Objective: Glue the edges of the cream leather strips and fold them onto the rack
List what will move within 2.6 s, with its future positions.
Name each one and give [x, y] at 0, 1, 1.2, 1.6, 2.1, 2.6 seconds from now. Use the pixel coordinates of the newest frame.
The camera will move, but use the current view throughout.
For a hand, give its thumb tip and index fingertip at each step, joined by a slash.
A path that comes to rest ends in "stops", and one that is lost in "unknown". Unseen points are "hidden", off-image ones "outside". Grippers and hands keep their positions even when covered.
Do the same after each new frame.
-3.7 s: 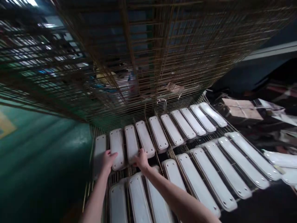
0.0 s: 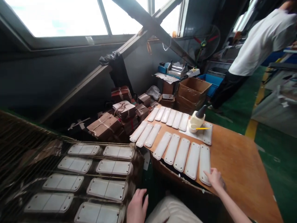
bunch of cream leather strips: [205, 164] [199, 163] [197, 162] [197, 157] [190, 153] [189, 152]
cream leather strip: [182, 154] [182, 154] [182, 154] [182, 154] [183, 145] [183, 143]
right hand: [205, 171]/[207, 171] [194, 168]/[194, 169] [191, 166]/[192, 167] [195, 162]/[193, 161] [186, 156]/[185, 155] [185, 155]/[183, 154]

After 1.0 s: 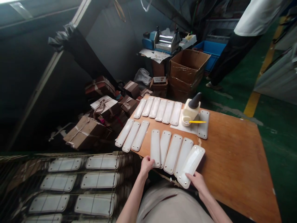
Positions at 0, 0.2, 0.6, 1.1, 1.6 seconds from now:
bunch of cream leather strips: [191, 165] [189, 165] [189, 162] [181, 158] [179, 156]
cream leather strip: [173, 153] [173, 153] [173, 153] [174, 142] [175, 141]
left hand: [154, 161]/[152, 161] [156, 162]/[153, 162] [154, 160]/[151, 159] [156, 158]/[156, 158] [163, 157]/[162, 159]
right hand: [186, 173]/[186, 172] [183, 172]/[183, 170] [186, 169]/[185, 165] [176, 164]/[176, 159] [174, 163]/[174, 159]

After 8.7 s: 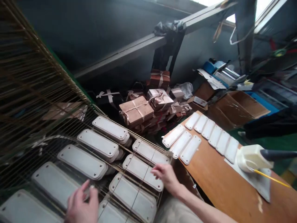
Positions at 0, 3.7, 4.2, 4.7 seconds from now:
cream leather strip: [174, 136] outside outside hidden

